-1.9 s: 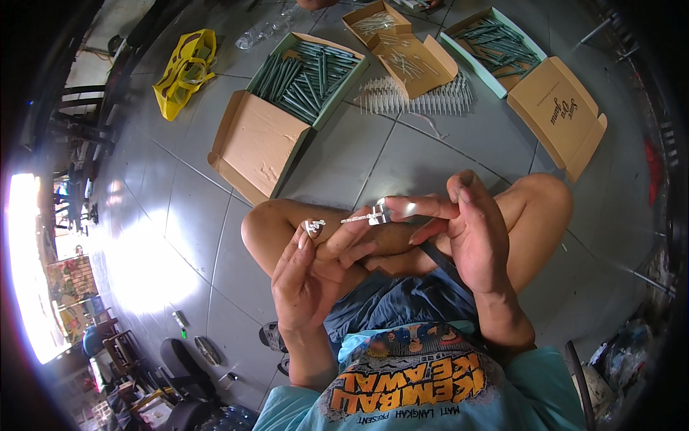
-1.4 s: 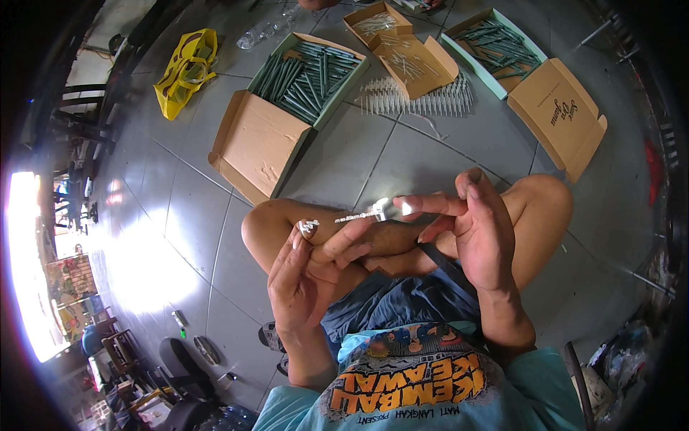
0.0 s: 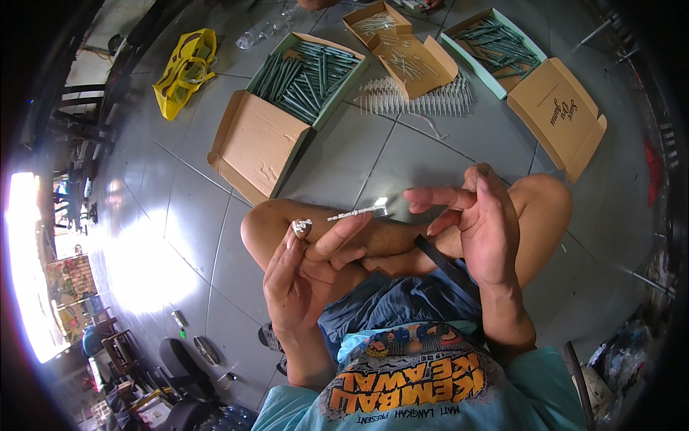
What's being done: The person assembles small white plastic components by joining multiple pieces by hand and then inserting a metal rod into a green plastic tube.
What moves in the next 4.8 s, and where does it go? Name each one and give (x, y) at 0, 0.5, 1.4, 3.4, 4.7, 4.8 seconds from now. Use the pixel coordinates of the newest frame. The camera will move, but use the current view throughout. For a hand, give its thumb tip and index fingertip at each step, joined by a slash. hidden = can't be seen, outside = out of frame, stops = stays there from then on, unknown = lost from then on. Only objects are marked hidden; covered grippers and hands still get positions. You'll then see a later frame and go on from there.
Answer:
clear sticker strip with white lettering: (333, 219) (327, 218) (340, 206) (441, 117) (463, 119) (465, 120)
left hand: (292, 242)/(317, 217) (286, 244)/(310, 220) (320, 217)/(338, 210) (318, 79)/(314, 82) (326, 99)/(319, 101) (325, 100)/(318, 100)
right hand: (488, 173)/(468, 188) (489, 171)/(469, 185) (388, 229)/(379, 213) (444, 124)/(445, 122) (465, 126)/(469, 125) (466, 126)/(470, 125)

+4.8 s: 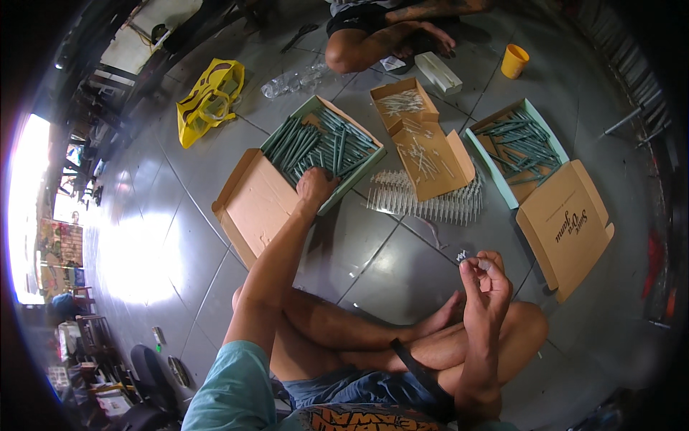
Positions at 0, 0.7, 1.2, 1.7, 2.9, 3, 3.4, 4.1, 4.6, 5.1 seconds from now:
clear sticker strip with white lettering: (464, 258) (448, 275) (436, 348) (402, 355) outside outside outside outside outside (381, 419)
green plastic pen: hidden (267, 189) (345, 407) (342, 411) outside outside (322, 401) (306, 367) (236, 351) (306, 370)
left hand: (337, 180)/(329, 177) (283, 172)/(277, 166) (343, 401)/(348, 394) (333, 399)/(340, 388) outside/(357, 425) outside/(357, 425) (245, 387)/(332, 371) (239, 340)/(309, 330) (222, 343)/(250, 313) (371, 391)/(370, 367)
right hand: (463, 266)/(467, 262) (451, 286)/(453, 284) (437, 358)/(438, 354) (405, 367)/(407, 365) outside outside outside outside outside outside

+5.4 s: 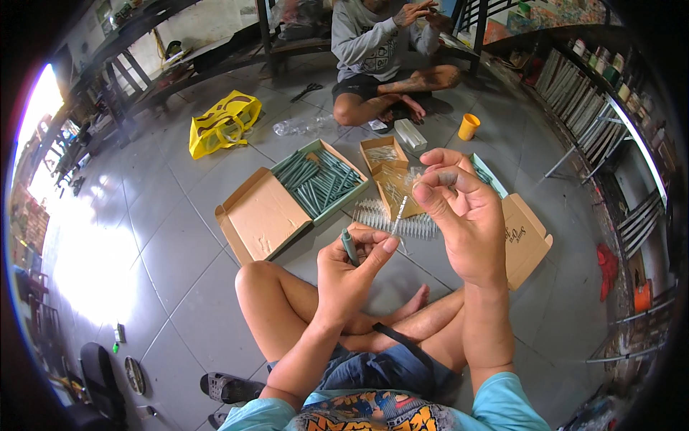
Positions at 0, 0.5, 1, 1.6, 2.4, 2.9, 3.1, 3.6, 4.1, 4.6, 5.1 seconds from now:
clear sticker strip with white lettering: (405, 201) (383, 197) (386, 196) (406, 240) (374, 268) (382, 264) (384, 263) stops
green plastic pen: (351, 249) (339, 242) (340, 243) (337, 254) (363, 253) (370, 248) (369, 248) (371, 251) (369, 251) (364, 254) (372, 255)
left hand: (393, 243)/(388, 241) (380, 229)/(378, 229) (382, 230)/(380, 228) (308, 216)/(342, 211) (343, 215)/(381, 208) (351, 221)/(388, 212) (352, 220)/(386, 210) (356, 222)/(392, 212) (345, 223)/(379, 219) (338, 220)/(364, 229) (346, 219)/(382, 224)
right hand: (418, 194)/(419, 180) (395, 220)/(401, 161) (392, 214)/(405, 159) (411, 259)/(417, 197) (382, 262)/(378, 246) (382, 244)/(381, 246) (381, 241)/(382, 244) (382, 237)/(381, 243) (383, 238)/(383, 244) (393, 238)/(390, 243) (380, 237)/(379, 244)

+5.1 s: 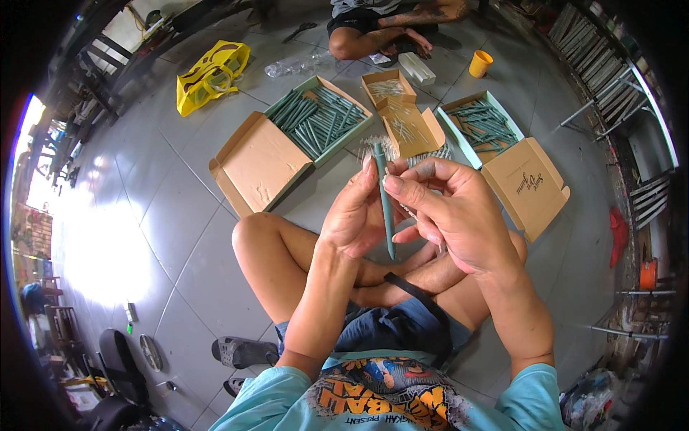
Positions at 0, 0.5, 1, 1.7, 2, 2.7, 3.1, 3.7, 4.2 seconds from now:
left hand: (351, 157)/(396, 162) (364, 165)/(404, 159) (362, 166)/(403, 161) (365, 168)/(401, 164) (369, 171)/(399, 160) (359, 165)/(398, 158) (366, 164)/(398, 153) (367, 166)/(395, 160) (363, 166)/(381, 157)
right hand: (397, 179)/(395, 188) (396, 180)/(392, 189) (397, 178)/(394, 186) (393, 182)/(393, 187) (395, 182)/(393, 186) (388, 177)/(405, 168) (387, 182)/(407, 171) (383, 188)/(408, 172) (382, 192)/(407, 175)

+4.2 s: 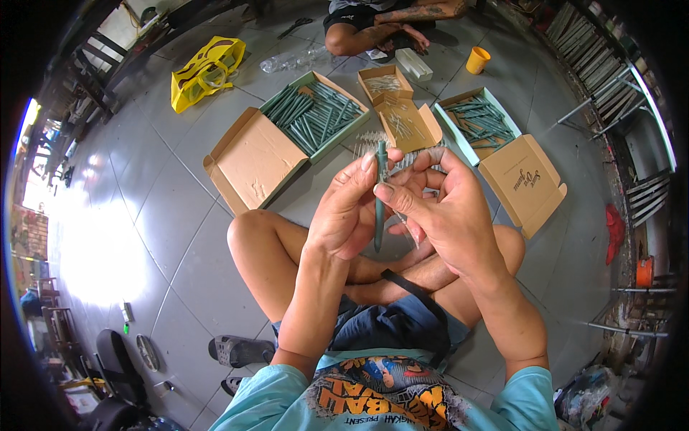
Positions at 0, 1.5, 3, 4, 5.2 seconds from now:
clear sticker strip with white lettering: (396, 211) (383, 212) (373, 208) (370, 199) (364, 192)
green plastic pen: (380, 197) (373, 194) (365, 191) (367, 189) (362, 187)
left hand: (362, 162)/(380, 153) (342, 150)/(381, 156) (336, 145)/(381, 141) (338, 144)/(371, 133) (331, 138)/(384, 135)
right hand: (382, 189)/(406, 171) (373, 199)/(407, 170) (366, 198)/(400, 171) (370, 191)/(395, 170) (374, 225)/(387, 170)

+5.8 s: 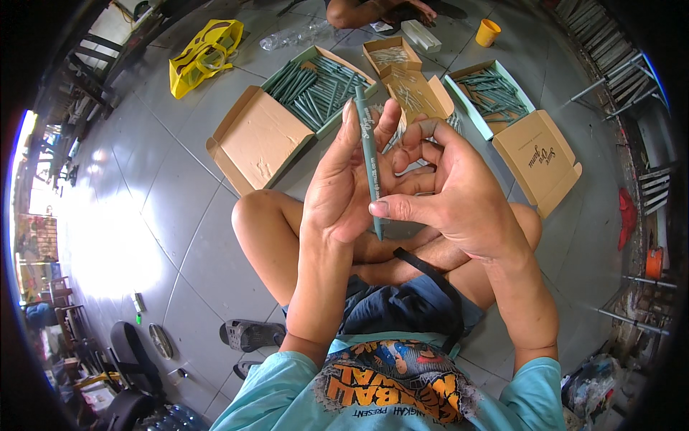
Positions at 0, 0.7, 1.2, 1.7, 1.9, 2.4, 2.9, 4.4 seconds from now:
clear sticker strip with white lettering: (372, 167) (375, 167) (372, 165) (373, 167) (375, 168) (379, 171) (385, 182) (388, 207)
green plastic pen: (370, 162) (373, 162) (370, 161) (372, 163) (374, 165) (378, 168) (384, 180) (385, 205)
left hand: (336, 111)/(380, 105) (341, 113)/(377, 104) (344, 108)/(388, 104) (344, 108)/(393, 111) (346, 110)/(390, 113) (354, 113)/(396, 122) (363, 127)/(407, 131) (378, 161)/(393, 163)
right hand: (382, 206)/(396, 140) (383, 205)/(400, 144) (381, 207)/(403, 149) (380, 216)/(401, 149) (383, 220)/(403, 146) (382, 205)/(407, 154) (385, 178)/(412, 151) (394, 185)/(431, 160)

